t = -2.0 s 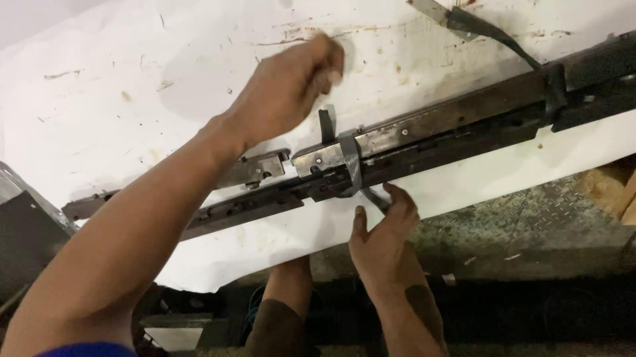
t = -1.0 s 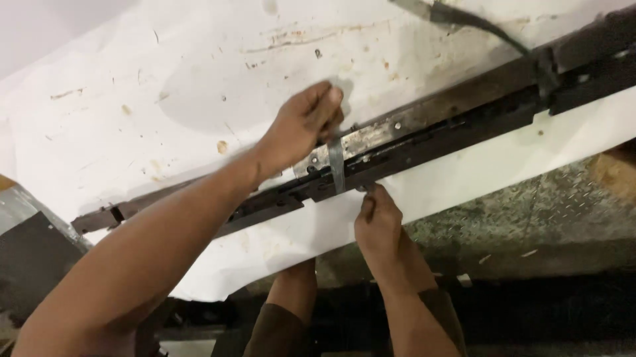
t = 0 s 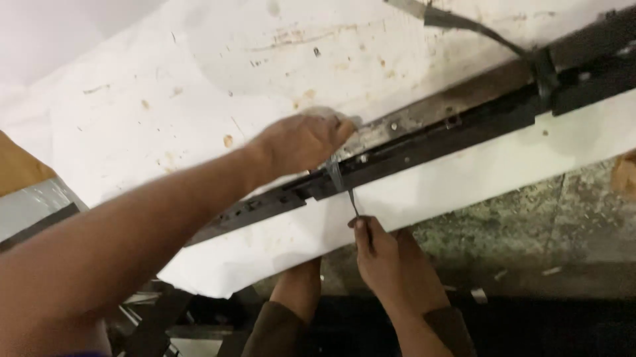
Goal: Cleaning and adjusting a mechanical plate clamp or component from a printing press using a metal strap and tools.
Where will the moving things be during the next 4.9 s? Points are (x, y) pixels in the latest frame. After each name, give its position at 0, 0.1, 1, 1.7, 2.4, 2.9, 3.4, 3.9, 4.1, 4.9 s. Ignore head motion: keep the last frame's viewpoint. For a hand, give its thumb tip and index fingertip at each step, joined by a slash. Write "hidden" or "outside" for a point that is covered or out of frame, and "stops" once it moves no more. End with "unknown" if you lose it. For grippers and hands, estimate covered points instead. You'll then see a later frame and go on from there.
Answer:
gray plastic tying strap: (338, 178) (338, 184) (335, 174) (333, 173) (324, 154) (323, 146) (321, 160) (325, 157) (313, 158) (319, 150)
left hand: (322, 145)/(342, 127) (311, 152)/(322, 143) (317, 162)/(292, 138) (331, 149)/(337, 151) (337, 161)/(332, 163) (338, 165)/(315, 167) (321, 134)/(319, 134) (300, 178)/(293, 191) (253, 114)/(278, 151) (274, 112)/(294, 156)
right hand: (358, 229)/(349, 230) (365, 223)/(351, 228) (361, 232)/(349, 232) (345, 192)/(355, 199) (328, 146)/(325, 143) (325, 146)/(323, 137) (315, 126)/(312, 126) (340, 116)/(351, 109) (327, 117)/(347, 106) (315, 109)/(339, 98)

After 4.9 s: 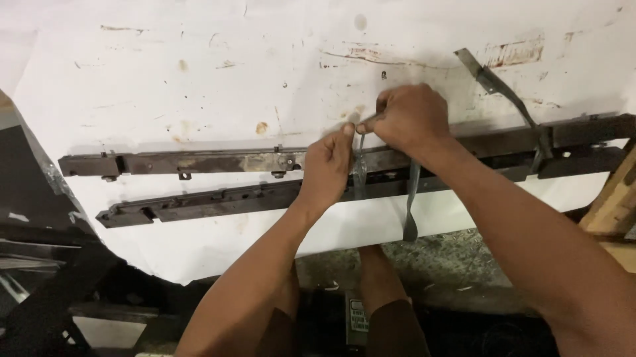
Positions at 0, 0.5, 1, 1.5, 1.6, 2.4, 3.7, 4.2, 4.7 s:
gray plastic tying strap: (360, 167) (354, 174) (357, 172) (356, 177) (358, 178) (364, 172) (359, 179) (372, 158) (375, 137)
small flat metal blade: (471, 64) (471, 64) (471, 64) (471, 64) (471, 64) (471, 64) (471, 64) (444, 73) (381, 153)
left hand: (341, 127)/(344, 169) (357, 164)/(352, 144) (359, 159)/(311, 121) (362, 152)/(345, 109) (363, 155)/(350, 110) (353, 171)/(351, 132) (352, 167)/(347, 186) (385, 157)/(376, 140) (408, 101)/(395, 107)
right hand: (358, 127)/(377, 122) (363, 129)/(387, 128) (388, 126)/(396, 129) (359, 161)/(358, 151) (356, 163)/(355, 155) (368, 148)/(369, 146) (389, 126)/(419, 130) (451, 78)/(468, 77) (393, 162)/(388, 153)

